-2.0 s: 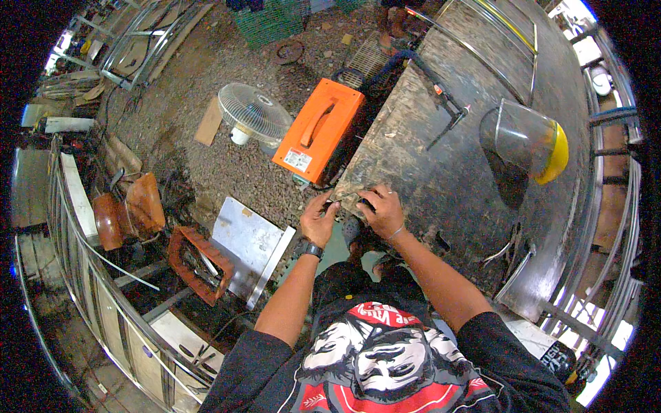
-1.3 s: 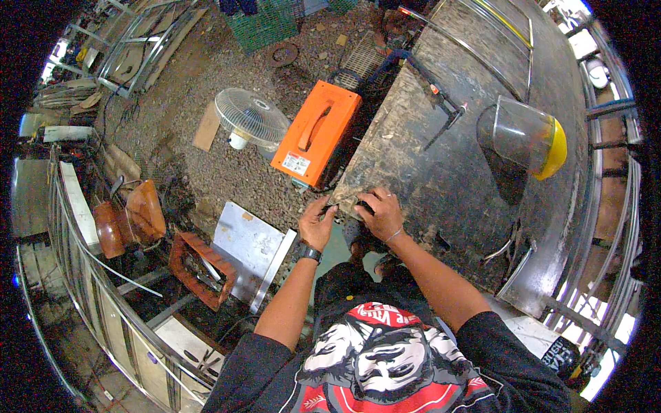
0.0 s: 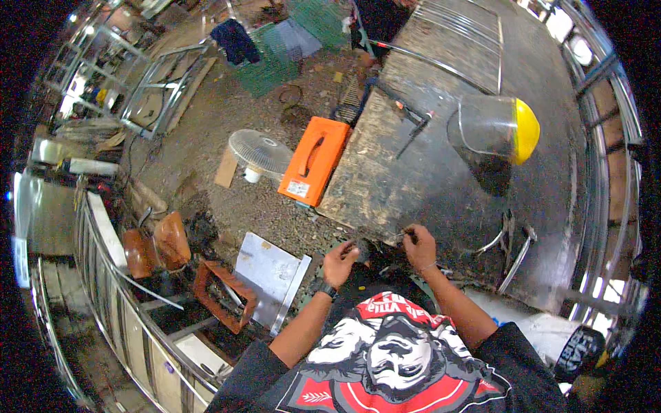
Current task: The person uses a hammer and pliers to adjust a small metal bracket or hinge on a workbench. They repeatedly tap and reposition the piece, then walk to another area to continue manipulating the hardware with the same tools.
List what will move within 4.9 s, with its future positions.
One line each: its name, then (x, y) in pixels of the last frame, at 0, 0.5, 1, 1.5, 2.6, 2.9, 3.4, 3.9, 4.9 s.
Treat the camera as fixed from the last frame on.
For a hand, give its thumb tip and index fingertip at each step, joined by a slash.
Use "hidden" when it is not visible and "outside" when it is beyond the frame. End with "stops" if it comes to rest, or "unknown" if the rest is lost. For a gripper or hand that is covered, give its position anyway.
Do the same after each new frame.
small bent metal bracket: (410, 233) (409, 219) (453, 218) (508, 219) (514, 231) (502, 253) (497, 262) (491, 257) (468, 258)
locking pliers: (501, 235) (501, 235) (501, 235) (495, 231) (501, 288) (495, 297) (483, 296) (481, 283) (475, 292)
left hand: (356, 252)/(351, 243) (407, 227)/(407, 217) (444, 218)/(445, 218) (496, 222)/(495, 211) (498, 222)/(503, 219) (487, 246)/(493, 243) (480, 258)/(491, 251) (473, 263)/(486, 248) (461, 271)/(471, 258)
right hand: (405, 237)/(408, 231) (411, 230)/(412, 226) (480, 251)/(490, 248) (480, 241)/(508, 235) (503, 306)/(483, 288) (495, 319)/(472, 293) (478, 319)/(468, 289) (478, 310)/(471, 276) (473, 316)/(463, 278)

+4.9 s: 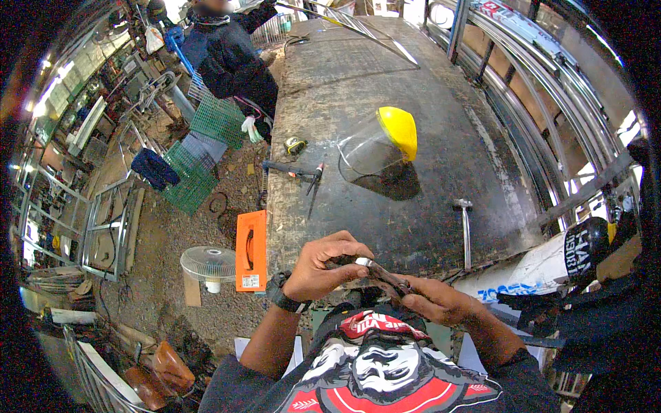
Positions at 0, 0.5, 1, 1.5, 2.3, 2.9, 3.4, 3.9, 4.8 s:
small bent metal bracket: (359, 261) (364, 239) (416, 185) (433, 187) (443, 201) (428, 221) (431, 220) (427, 225) (425, 232)
locking pliers: (393, 283) (397, 269) (410, 232) (421, 229) (433, 236) (417, 257) (417, 258) (413, 263) (414, 265)
silver ball-peen hammer: (466, 228) (466, 228) (466, 228) (466, 228) (480, 194) (490, 194) (493, 182) (484, 196) (476, 213)
left hand: (366, 274)/(369, 259) (371, 263)/(357, 212) (419, 273)/(401, 238) (423, 252)/(418, 242) (445, 262)/(438, 265) (426, 275)/(419, 275) (425, 278)/(420, 274) (421, 281)/(413, 282) (419, 277)/(412, 274)
right hand: (404, 302)/(383, 278) (391, 291)/(383, 265) (403, 240)/(401, 232) (435, 229)/(433, 220) (482, 212)/(484, 202) (506, 219)/(499, 186) (506, 213)/(500, 177) (499, 226)/(491, 191) (500, 234)/(486, 204)

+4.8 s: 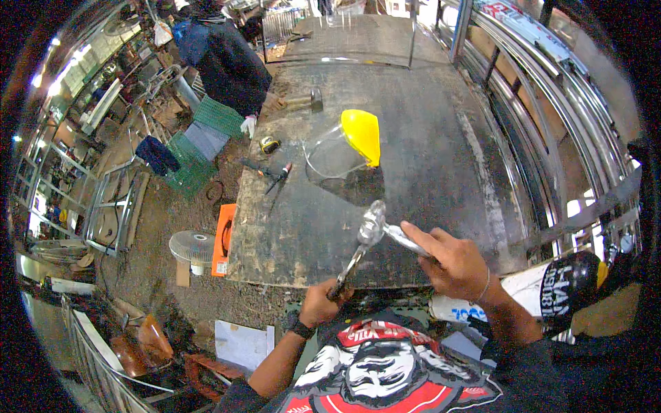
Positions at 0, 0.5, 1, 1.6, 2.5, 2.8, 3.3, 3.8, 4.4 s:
small bent metal bracket: (367, 244) (359, 244) (364, 246) (370, 247) (358, 229) (363, 235) (355, 229) (368, 248) (366, 250)
locking pliers: (345, 276) (342, 275) (345, 273) (343, 280) (334, 267) (340, 270) (334, 266) (343, 279) (343, 280)
silver ball-peen hammer: (395, 233) (397, 230) (393, 233) (385, 227) (378, 197) (381, 190) (390, 168) (365, 220) (359, 215)
left hand: (352, 289)/(346, 284) (352, 292)/(345, 290) (355, 296)/(348, 294) (352, 298)/(346, 295) (347, 287)/(341, 284) (354, 291)/(347, 292) (352, 292)/(347, 295) (356, 303)/(352, 303) (353, 302)/(347, 303)
right hand: (430, 261)/(412, 224) (434, 262)/(413, 225) (433, 267)/(411, 229) (423, 249)/(398, 211) (427, 234)/(397, 190) (420, 229)/(397, 183) (432, 210)/(412, 156) (407, 239)/(378, 205) (398, 236)/(370, 206)

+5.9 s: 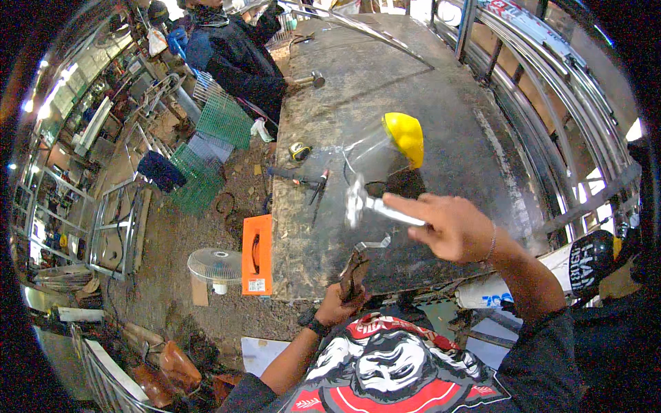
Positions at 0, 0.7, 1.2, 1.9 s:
small bent metal bracket: (373, 244) (359, 243) (367, 234) hidden
locking pliers: (353, 275) (339, 274) (352, 268) (370, 276)
silver ball-peen hammer: (382, 208) (372, 174) (389, 173) (435, 190)
left hand: (366, 295)/(360, 298) (356, 289)/(347, 296) (371, 285)/(364, 292) (395, 291)/(392, 295)
right hand: (422, 233)/(393, 199) (409, 211)/(384, 164) (427, 206)/(403, 164) (448, 213)/(445, 185)

